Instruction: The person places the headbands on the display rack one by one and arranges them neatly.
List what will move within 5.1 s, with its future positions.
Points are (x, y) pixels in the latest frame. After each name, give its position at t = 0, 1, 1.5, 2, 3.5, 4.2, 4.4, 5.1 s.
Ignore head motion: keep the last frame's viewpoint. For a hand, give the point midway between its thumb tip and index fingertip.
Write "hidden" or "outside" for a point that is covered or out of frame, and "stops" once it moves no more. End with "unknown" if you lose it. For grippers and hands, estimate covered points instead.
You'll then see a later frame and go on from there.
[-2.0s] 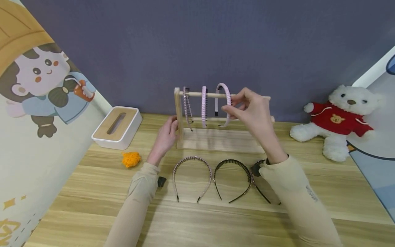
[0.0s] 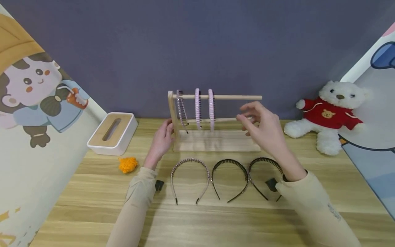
black headband with purple rhinestones: (265, 159) (265, 159) (265, 159) (265, 159) (267, 157) (269, 149) (270, 145) (269, 136)
right hand: (241, 113) (269, 143) (276, 153) (278, 162) (283, 166) (286, 158) (287, 155) (288, 146)

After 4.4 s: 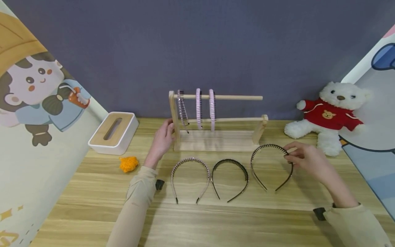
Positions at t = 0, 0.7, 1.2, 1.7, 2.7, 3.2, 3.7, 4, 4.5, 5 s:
black headband with purple rhinestones: (270, 145) (270, 136) (271, 129) (272, 120) (280, 97) (276, 89) (267, 85) (260, 84) (245, 82) (234, 83)
right hand: (288, 155) (288, 147) (289, 141) (290, 135) (291, 117) (287, 112) (275, 107) (267, 106) (250, 103) (238, 103)

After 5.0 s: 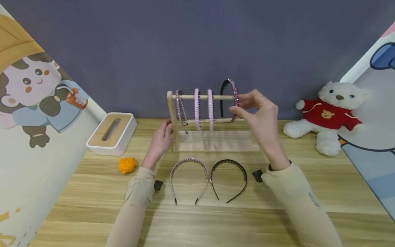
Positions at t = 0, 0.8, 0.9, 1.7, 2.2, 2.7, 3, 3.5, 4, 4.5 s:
black headband with purple rhinestones: (233, 83) (225, 95) (225, 95) (225, 100) stops
right hand: (236, 103) (228, 110) (228, 111) (231, 112) (236, 124) (237, 140) (238, 150) (240, 161) (239, 167) (241, 170)

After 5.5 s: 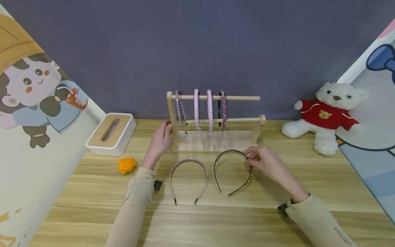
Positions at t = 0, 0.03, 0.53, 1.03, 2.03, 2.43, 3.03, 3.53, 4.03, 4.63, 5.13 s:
black headband with silver rhinestones: (233, 151) (233, 150) (237, 145) (240, 140) (249, 131) (253, 127) (260, 122) (269, 115) (275, 105) (278, 97) (276, 92)
right hand: (247, 160) (247, 160) (252, 153) (255, 149) (260, 142) (261, 139) (269, 135) (280, 128) (286, 119) (289, 111) (285, 106)

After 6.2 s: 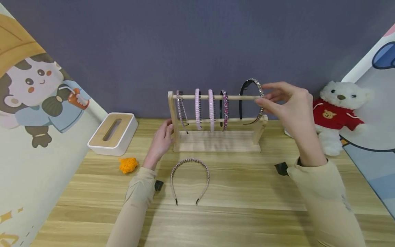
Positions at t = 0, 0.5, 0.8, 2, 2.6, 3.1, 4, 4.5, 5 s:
black headband with silver rhinestones: (256, 82) (246, 81) (242, 85) (237, 98) stops
right hand: (262, 92) (251, 90) (247, 94) (241, 100) (230, 123) (208, 155) (204, 169) (204, 171) (207, 169)

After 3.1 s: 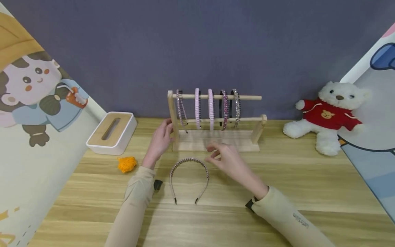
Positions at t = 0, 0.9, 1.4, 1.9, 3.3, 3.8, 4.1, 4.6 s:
thin pink beaded headband: (189, 159) (189, 159) (190, 160) (191, 157) (211, 139) (222, 135) (229, 134) (245, 126)
right hand: (207, 155) (203, 169) (203, 171) (206, 168) (229, 151) (240, 147) (247, 146) (263, 142)

